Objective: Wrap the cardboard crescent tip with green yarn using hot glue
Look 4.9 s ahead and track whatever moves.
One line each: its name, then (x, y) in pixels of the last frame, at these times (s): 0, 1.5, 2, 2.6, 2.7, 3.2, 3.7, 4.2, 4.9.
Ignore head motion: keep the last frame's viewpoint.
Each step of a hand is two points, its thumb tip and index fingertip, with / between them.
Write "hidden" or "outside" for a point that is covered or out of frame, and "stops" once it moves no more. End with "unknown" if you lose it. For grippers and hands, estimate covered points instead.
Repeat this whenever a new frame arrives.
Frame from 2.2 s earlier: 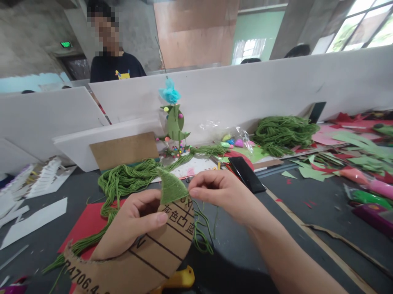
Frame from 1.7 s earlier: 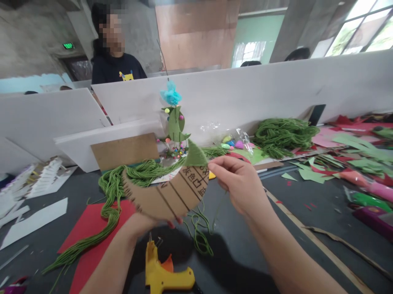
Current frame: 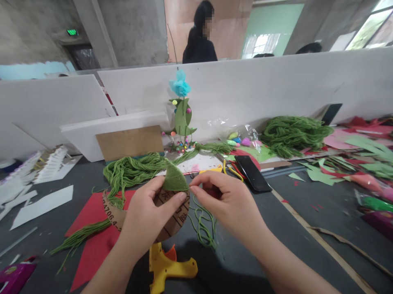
cardboard crescent with yarn-wrapped tip: (166, 222) (168, 238) (173, 231) (158, 236) (150, 234) (138, 224) (157, 228) (160, 232) (161, 233)
yellow hot glue gun: (165, 266) (165, 266) (165, 266) (165, 266) (165, 266) (176, 241) (199, 220) (195, 221) (195, 222)
loose strand of green yarn: (204, 225) (208, 229) (209, 229) (204, 229) (190, 201) stops
left hand: (183, 191)/(181, 185) (182, 187)/(182, 201) (183, 186)/(183, 194) (161, 192)/(157, 203) (152, 190)/(148, 202) (138, 189)/(130, 202) (156, 199)/(147, 213) (161, 202)/(151, 216) (160, 203)/(151, 218)
right hand: (194, 187)/(191, 192) (195, 182)/(199, 186) (197, 180)/(196, 183) (193, 196)/(190, 192) (185, 231)/(185, 225) (191, 251)/(182, 241) (188, 223)/(189, 227) (188, 221)/(194, 230) (188, 222)/(192, 234)

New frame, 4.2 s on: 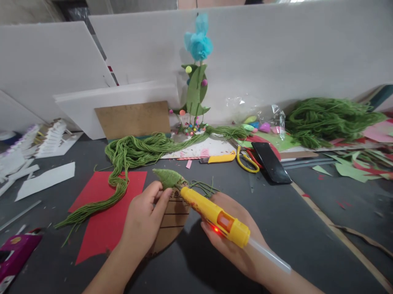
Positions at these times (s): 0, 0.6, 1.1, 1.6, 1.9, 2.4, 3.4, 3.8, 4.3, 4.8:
cardboard crescent with yarn-wrapped tip: (170, 223) (170, 224) (170, 224) (170, 225) (170, 225) (169, 223) (154, 237) (160, 237) (160, 242) (159, 246)
yellow hot glue gun: (215, 216) (215, 218) (214, 219) (214, 218) (214, 219) (219, 213) (193, 237) stops
loose strand of green yarn: (204, 188) (204, 188) (204, 188) (204, 188) (204, 188) (204, 188) (213, 229) (215, 223) (216, 227) (213, 230)
left hand: (170, 190)/(159, 205) (170, 190)/(158, 206) (170, 190)/(158, 206) (169, 190)/(157, 206) (169, 189)/(158, 205) (167, 188)/(157, 203) (167, 191)/(158, 204) (173, 194)/(167, 206) (173, 198)/(170, 207) (174, 202)/(174, 205)
right hand: (205, 215)/(213, 226) (204, 216)/(209, 230) (203, 217)/(209, 229) (204, 217)/(210, 229) (203, 218)/(211, 231) (207, 212)/(215, 223) (183, 197)/(182, 180) (195, 190)/(194, 194) (191, 194)/(189, 199) (190, 199)/(189, 204)

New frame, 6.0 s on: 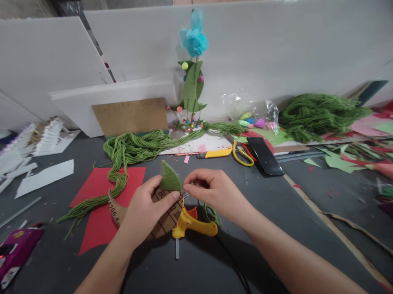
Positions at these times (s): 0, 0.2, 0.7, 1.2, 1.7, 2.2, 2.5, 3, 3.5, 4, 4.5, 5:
cardboard crescent with yarn-wrapped tip: (158, 223) (157, 223) (163, 232) (161, 247) (187, 233) (219, 197) (221, 195) (216, 198) (217, 200) (223, 199) (218, 196) (223, 200)
loose strand of green yarn: (210, 214) (210, 214) (205, 217) (211, 233) (231, 243) (239, 230) (239, 228) (235, 226) (241, 229) (240, 228) (236, 225) (238, 228)
left hand: (178, 190)/(176, 181) (178, 191)/(176, 182) (180, 202)/(182, 191) (179, 215)/(172, 173) (189, 193)/(192, 164) (198, 176)/(196, 166) (192, 165)/(193, 165) (190, 161)/(184, 170) (189, 158)/(185, 164) (192, 166)/(187, 164) (188, 163)/(185, 168) (194, 170)/(193, 166)
right hand: (186, 186)/(185, 191) (186, 186)/(187, 191) (178, 196)/(183, 194) (174, 206)/(168, 180) (193, 188)/(198, 178) (206, 166)/(213, 159) (206, 163)/(214, 157) (201, 165)/(209, 159) (201, 165)/(209, 159) (206, 164)/(211, 153) (205, 164)/(202, 162) (206, 166)/(205, 171)

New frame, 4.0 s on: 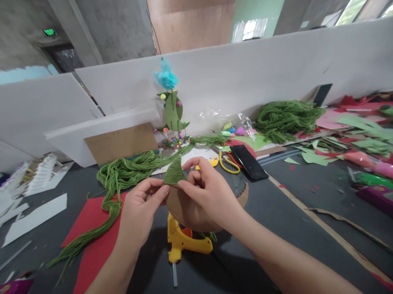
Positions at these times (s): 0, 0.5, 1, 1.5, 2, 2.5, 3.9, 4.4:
cardboard crescent with yarn-wrapped tip: (196, 212) (193, 210) (198, 213) (193, 213) (177, 192) (170, 191) (170, 188) (171, 187)
loose strand of green yarn: (212, 237) (208, 234) (210, 237) (208, 236) (202, 219) (199, 223) (200, 228) (198, 215)
left hand: (169, 185)/(166, 185) (164, 184)/(163, 189) (171, 189)/(171, 185) (170, 193)/(171, 189) (159, 184)/(157, 184) (150, 195)/(150, 193) (144, 199)/(146, 191) (146, 197)/(147, 194)
right hand: (180, 182)/(184, 172) (181, 182)/(180, 181) (182, 184)/(181, 188) (181, 187)/(177, 190) (186, 192)/(184, 190) (191, 197)/(184, 186) (177, 212)/(174, 207) (196, 195)/(191, 180)

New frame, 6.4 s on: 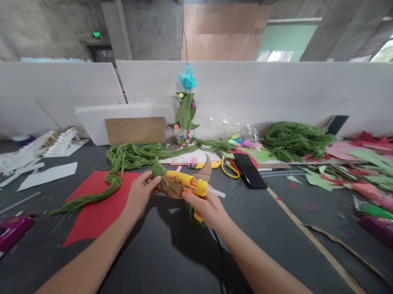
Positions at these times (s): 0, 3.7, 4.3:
cardboard crescent with yarn-wrapped tip: (183, 188) (168, 199) (163, 180)
yellow hot glue gun: (189, 184) (189, 206) (159, 231)
left hand: (163, 176)/(162, 174) (155, 190)/(156, 194) (141, 176)/(142, 177)
right hand: (184, 191)/(177, 194) (180, 205)/(179, 208) (169, 241)/(163, 227)

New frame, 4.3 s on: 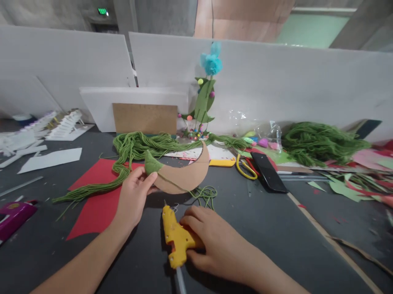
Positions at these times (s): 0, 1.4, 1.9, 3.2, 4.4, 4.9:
cardboard crescent with yarn-wrapped tip: (183, 178) (194, 209) (190, 218) (179, 232) (162, 215) (183, 231)
loose strand of green yarn: (204, 196) (184, 183) (205, 216) (186, 213) (198, 202) (218, 211)
left hand: (158, 172)/(157, 172) (172, 186)/(172, 187) (168, 185)/(172, 178) (172, 189)/(167, 179) (157, 173)/(146, 165) (178, 170)/(164, 160)
right hand: (189, 249)/(182, 232) (190, 180)/(187, 183) (185, 185)/(184, 189) (177, 189)/(177, 195) (191, 180)/(191, 182) (204, 168)/(204, 168)

